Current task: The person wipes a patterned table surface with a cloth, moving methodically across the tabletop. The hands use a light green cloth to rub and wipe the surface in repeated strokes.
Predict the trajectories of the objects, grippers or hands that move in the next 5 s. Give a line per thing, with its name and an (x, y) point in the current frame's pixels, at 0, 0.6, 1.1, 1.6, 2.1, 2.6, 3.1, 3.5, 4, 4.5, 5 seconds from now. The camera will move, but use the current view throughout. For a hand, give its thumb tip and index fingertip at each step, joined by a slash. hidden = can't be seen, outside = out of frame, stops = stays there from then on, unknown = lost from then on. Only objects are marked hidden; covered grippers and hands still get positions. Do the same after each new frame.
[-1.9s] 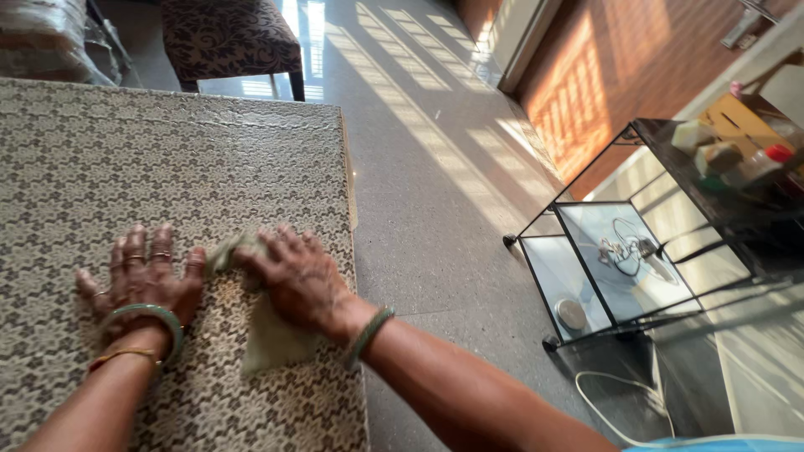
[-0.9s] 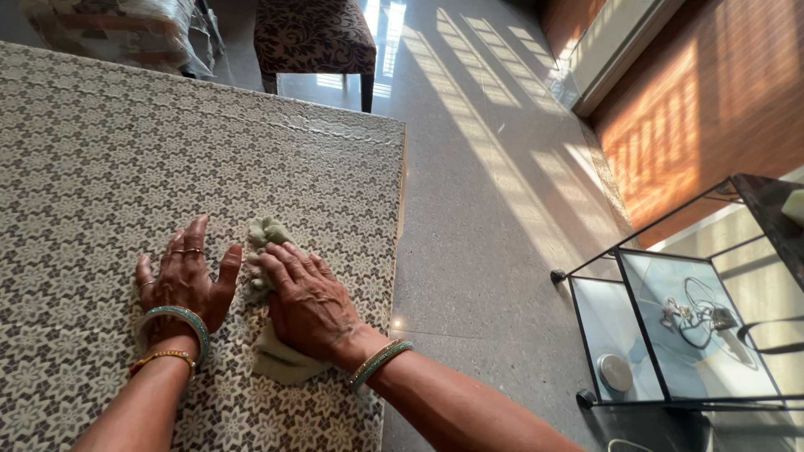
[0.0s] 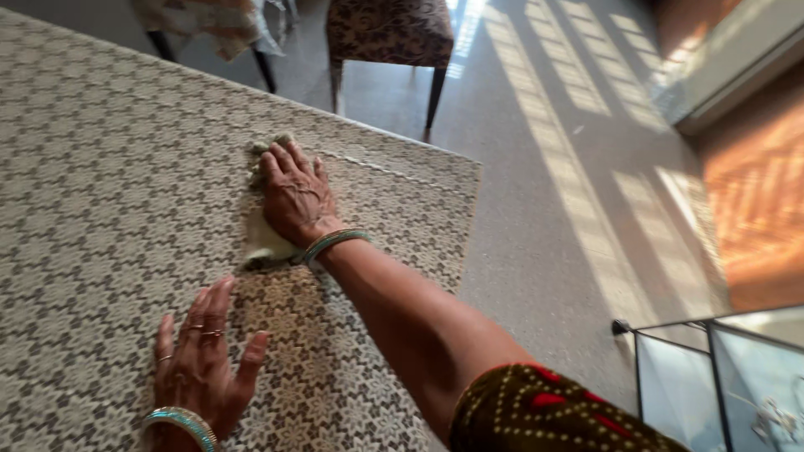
light green cloth: (270, 207) outside outside outside (84, 427) outside outside outside outside outside outside
left hand: (259, 334)/(224, 279) outside outside outside outside outside outside outside outside outside outside
right hand: (272, 187)/(264, 152) outside outside outside outside outside outside outside (40, 364)/(37, 357) outside outside

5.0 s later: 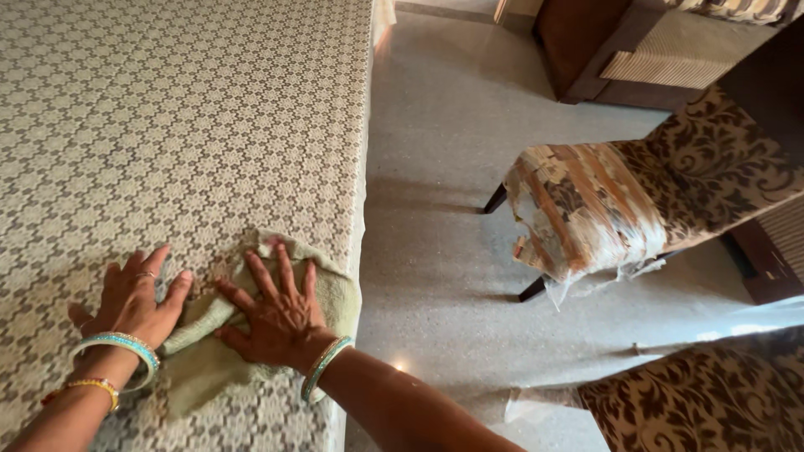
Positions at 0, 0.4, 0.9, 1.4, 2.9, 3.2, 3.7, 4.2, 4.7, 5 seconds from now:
light green cloth: (264, 320) (302, 227) (314, 193) (270, 198) (141, 286) (145, 244) (234, 152) (291, 107) (284, 91) (287, 141)
left hand: (186, 280)/(161, 253) (204, 274)/(174, 245) (200, 261)/(167, 234) (165, 271)/(123, 247) (86, 313)/(15, 307) (98, 297)/(20, 292) (205, 200)/(156, 177) (226, 156)/(189, 136) (223, 124)/(186, 118) (220, 106)/(196, 108)
right hand: (220, 332)/(219, 278) (264, 226)/(261, 196) (280, 189)/(279, 159) (239, 206)/(225, 179) (108, 344)/(62, 317) (100, 271)/(77, 241) (197, 159)/(190, 132) (265, 106)/(263, 86) (256, 94)/(251, 70) (268, 154)/(248, 132)

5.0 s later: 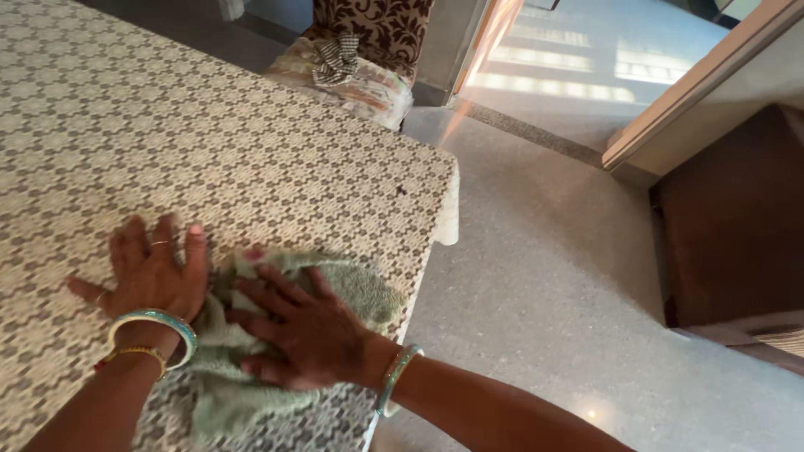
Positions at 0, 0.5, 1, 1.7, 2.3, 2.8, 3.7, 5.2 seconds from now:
light green cloth: (289, 333) (340, 188) (281, 274) (325, 173) (205, 270) (190, 142) (171, 257) (151, 210)
left hand: (197, 236)/(164, 221) (213, 242)/(169, 224) (194, 241)/(148, 220) (185, 271)/(149, 250) (76, 250)/(23, 248) (103, 254)/(31, 250) (36, 260)/outside (33, 285)/outside
right hand: (241, 371)/(223, 309) (302, 186)/(308, 150) (232, 297)/(230, 246) (292, 164)/(306, 128) (173, 306)/(142, 270) (148, 153)/(140, 117) (165, 291)/(138, 284) (157, 228)/(123, 227)

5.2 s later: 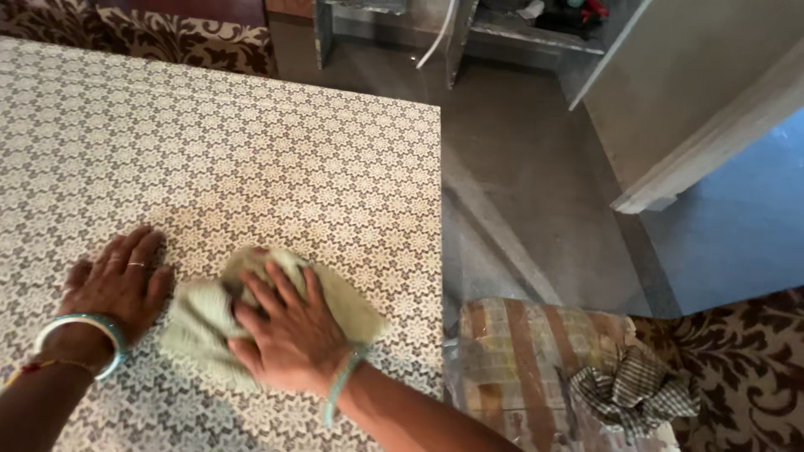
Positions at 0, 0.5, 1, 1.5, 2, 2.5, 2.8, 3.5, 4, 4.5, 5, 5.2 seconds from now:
light green cloth: (266, 316) (296, 296) (294, 227) (271, 339) (265, 276) (241, 213) (261, 287) (240, 256) (207, 218) (188, 340) (108, 260) (116, 282)
left hand: (169, 273)/(156, 235) (190, 284)/(158, 248) (208, 292)/(173, 256) (183, 289)/(169, 255) (185, 296)/(171, 258) (184, 297)/(162, 260) (181, 304)/(141, 253) (110, 334)/(55, 302) (97, 356)/(42, 322) (93, 350)/(46, 317) (51, 347)/(3, 318) (47, 352)/(6, 317)
right hand: (235, 345)/(239, 305) (266, 312)/(260, 261) (262, 231)/(267, 191) (221, 369)/(229, 314) (224, 324)/(214, 245) (202, 223)/(200, 184) (231, 322)/(217, 285) (206, 289)/(187, 246) (171, 247)/(155, 202) (182, 399)/(123, 367) (102, 284)/(23, 249) (76, 327)/(43, 271)

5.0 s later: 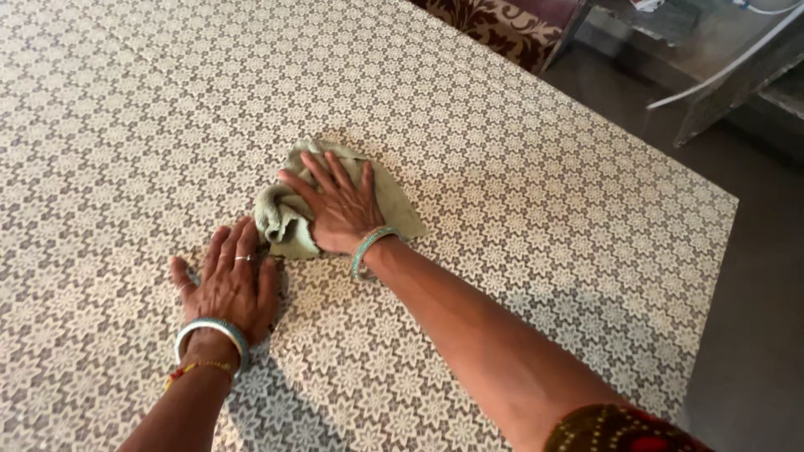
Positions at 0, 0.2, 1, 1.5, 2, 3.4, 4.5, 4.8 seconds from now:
light green cloth: (329, 203) (331, 228) (347, 226) (363, 307) (362, 224) (430, 189) (348, 203) (345, 196)
left hand: (269, 262)/(249, 219) (263, 262)/(250, 218) (278, 247)/(253, 210) (278, 241)/(259, 209) (277, 244)/(253, 207) (313, 222)/(283, 182) (304, 261)/(252, 217) (309, 266)/(257, 218)
right hand: (316, 223)/(282, 168) (290, 253)/(289, 195) (312, 229)/(321, 185) (325, 340)/(341, 275) (323, 226)/(341, 178) (395, 181)/(423, 138) (310, 200)/(320, 151) (312, 197)/(322, 150)

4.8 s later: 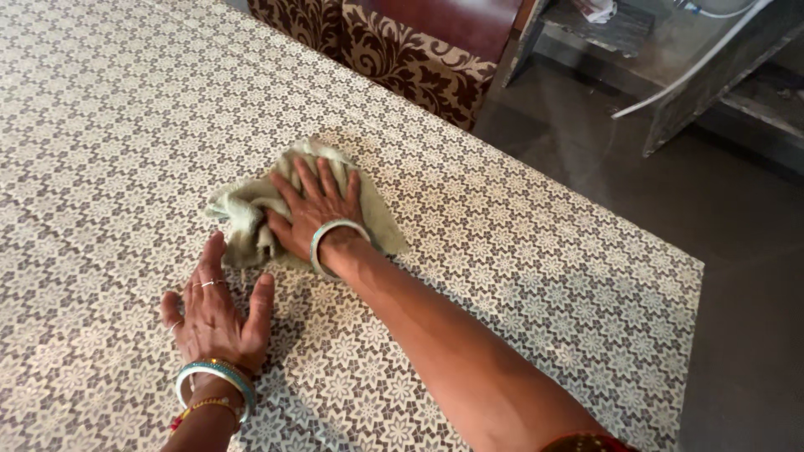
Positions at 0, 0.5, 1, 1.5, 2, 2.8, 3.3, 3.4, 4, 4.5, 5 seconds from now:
light green cloth: (304, 211) (316, 299) (323, 294) (276, 251) (253, 202) (299, 253) (298, 237) (291, 226) (240, 181) (149, 308) outside
left hand: (268, 281)/(213, 238) (264, 285)/(210, 243) (276, 266)/(220, 223) (236, 295)/(186, 257) (180, 279)/(126, 253) (201, 204)/(168, 186) (165, 213)/(135, 194) (166, 214)/(134, 194) (189, 256)/(153, 229) (40, 308)/(6, 285) outside
right hand: (270, 214)/(278, 169) (286, 333)/(279, 263) (289, 330)/(286, 263) (232, 284)/(219, 227) (217, 222)/(198, 182) (293, 285)/(260, 243) (307, 259)/(271, 214) (285, 250)/(268, 201) (197, 197)/(191, 158) (113, 361)/(86, 340) outside

